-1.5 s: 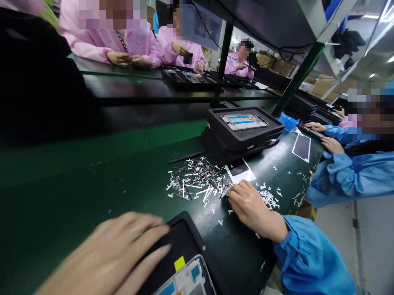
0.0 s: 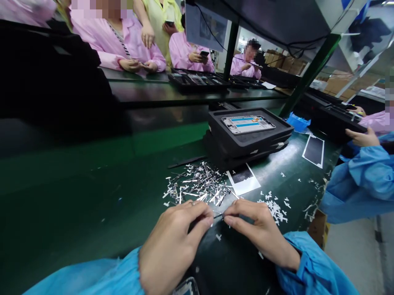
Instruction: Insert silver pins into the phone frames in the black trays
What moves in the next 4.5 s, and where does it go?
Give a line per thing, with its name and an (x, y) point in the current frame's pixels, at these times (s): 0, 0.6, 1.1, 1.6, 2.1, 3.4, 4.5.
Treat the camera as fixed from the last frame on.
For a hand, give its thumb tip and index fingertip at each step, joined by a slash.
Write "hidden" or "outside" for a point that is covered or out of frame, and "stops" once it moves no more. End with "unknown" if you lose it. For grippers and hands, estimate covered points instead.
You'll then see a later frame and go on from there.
thin silver pin: (219, 216) (175, 285) outside outside outside outside outside
left hand: (215, 215)/(215, 231) (150, 289)/outside outside outside outside outside outside
right hand: (225, 220)/(221, 225) (193, 276)/outside outside outside outside outside outside

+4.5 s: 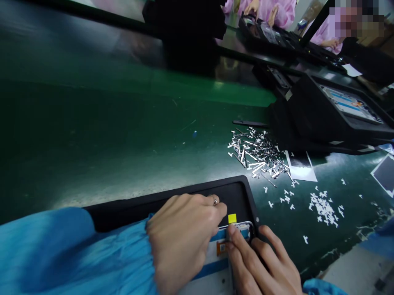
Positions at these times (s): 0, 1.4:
thin silver pin: (224, 228) (216, 232)
right hand: (242, 263)/(229, 254) (236, 278)/(221, 264)

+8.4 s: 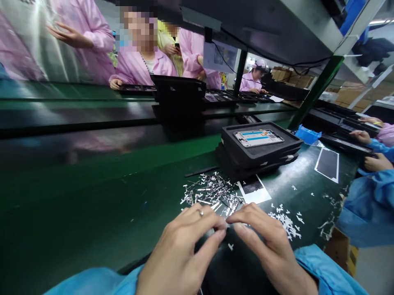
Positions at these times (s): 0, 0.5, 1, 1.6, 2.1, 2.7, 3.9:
thin silver pin: (226, 223) (228, 268) (186, 282) outside outside stops
left hand: (223, 226)/(226, 238) (221, 288)/(219, 288) unknown
right hand: (234, 230)/(227, 239) (230, 279)/outside (234, 273)/outside (271, 233)/(266, 225) outside outside outside

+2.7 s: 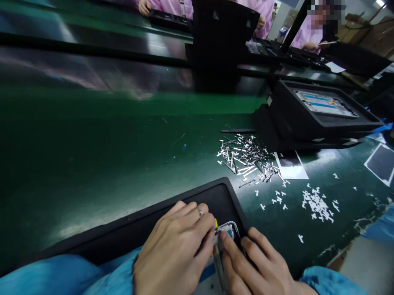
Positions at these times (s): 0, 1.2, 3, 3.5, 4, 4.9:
thin silver pin: (217, 232) (215, 231) (212, 231) (211, 230) (208, 228) (199, 232)
left hand: (208, 224)/(212, 236) (204, 234)/(213, 232) (196, 238)/(210, 233) (194, 242)/(210, 237) (186, 237)/(205, 237) (180, 236)/(198, 238)
right hand: (242, 275)/(223, 261) (238, 262)/(221, 252) (234, 256)/(221, 257) (231, 260)/(221, 261) (227, 264)/(217, 259) (214, 255)/(204, 255)

